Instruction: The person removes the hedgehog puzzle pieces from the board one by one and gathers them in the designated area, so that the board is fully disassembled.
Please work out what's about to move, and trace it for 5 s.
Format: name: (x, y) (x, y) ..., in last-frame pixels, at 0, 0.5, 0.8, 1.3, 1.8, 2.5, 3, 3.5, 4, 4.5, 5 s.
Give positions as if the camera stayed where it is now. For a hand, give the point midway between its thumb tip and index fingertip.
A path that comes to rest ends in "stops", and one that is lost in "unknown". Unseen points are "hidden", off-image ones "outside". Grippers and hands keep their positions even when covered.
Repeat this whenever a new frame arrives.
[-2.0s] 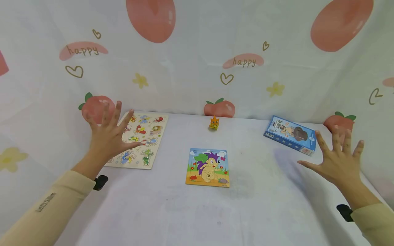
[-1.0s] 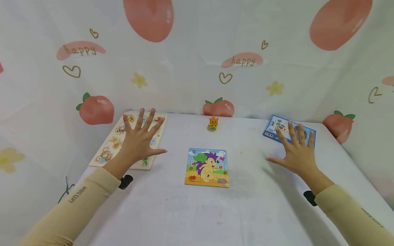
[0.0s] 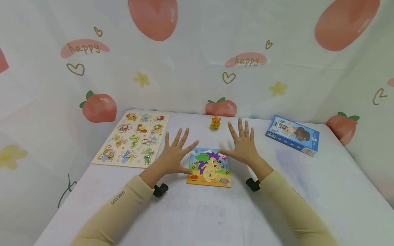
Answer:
blue and green sky-and-tree puzzle piece: (199, 155) (199, 155) (199, 155) (198, 154) (199, 155) (207, 150) (229, 149) (240, 151) (241, 153) stops
left hand: (194, 159) (201, 175) stops
right hand: (223, 138) (201, 148) (197, 154) (194, 154) (196, 152) (206, 147) (228, 145) (239, 147) (240, 151) stops

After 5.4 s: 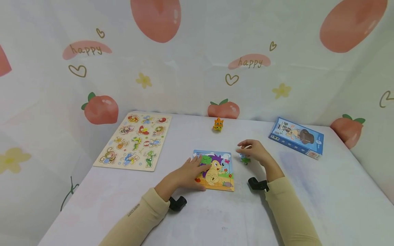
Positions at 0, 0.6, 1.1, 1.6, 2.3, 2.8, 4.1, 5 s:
green and purple hedgehog-spines puzzle piece: (212, 158) (212, 158) (212, 158) (210, 158) (211, 157) (215, 153) (259, 152) (261, 158)
right hand: (236, 149) (215, 152) (208, 155) (206, 157) (213, 156) (217, 151) (262, 150) (265, 157)

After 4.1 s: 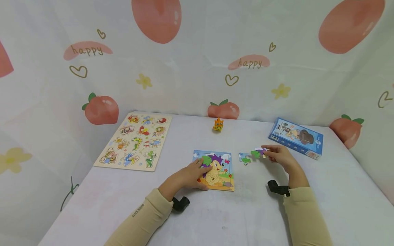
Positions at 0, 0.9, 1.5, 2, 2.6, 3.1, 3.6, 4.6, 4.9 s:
right hand: (262, 150) (265, 157) (264, 158) (263, 158) (261, 159) (262, 159) (261, 157) (222, 154) (218, 157)

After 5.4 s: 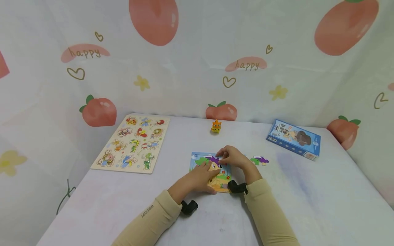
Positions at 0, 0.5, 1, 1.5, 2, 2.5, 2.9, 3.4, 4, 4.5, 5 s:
blue puzzle piece with pink butterfly: (222, 161) (223, 161) (223, 160) (240, 158) (261, 156) (275, 160) (279, 161) stops
right hand: (216, 160) (219, 159) (221, 157) (240, 153) (263, 152) (276, 155) (282, 157) (281, 158) stops

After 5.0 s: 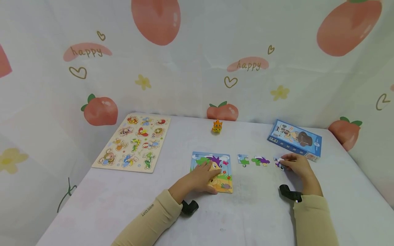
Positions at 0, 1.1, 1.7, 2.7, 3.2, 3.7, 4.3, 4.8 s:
red flowers and purple spines puzzle piece: hidden (200, 171) (200, 171) (200, 171) (201, 169) (205, 167) (230, 165) (241, 170)
left hand: (218, 183) (199, 168) unknown
right hand: (281, 160) (246, 151) (213, 156) (200, 168) (201, 166) (206, 163) (229, 162) (243, 166)

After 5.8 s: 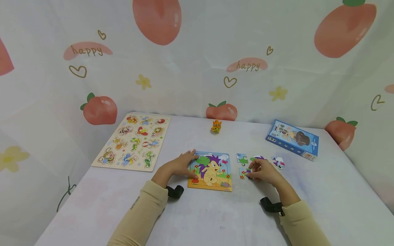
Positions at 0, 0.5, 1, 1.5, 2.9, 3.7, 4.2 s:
tan hedgehog-body puzzle piece: (210, 171) (210, 171) (210, 171) (210, 171) (211, 168) (235, 167) (255, 170)
right hand: (246, 173) (246, 174) (246, 173) (234, 165) (209, 163) (233, 161) (252, 162)

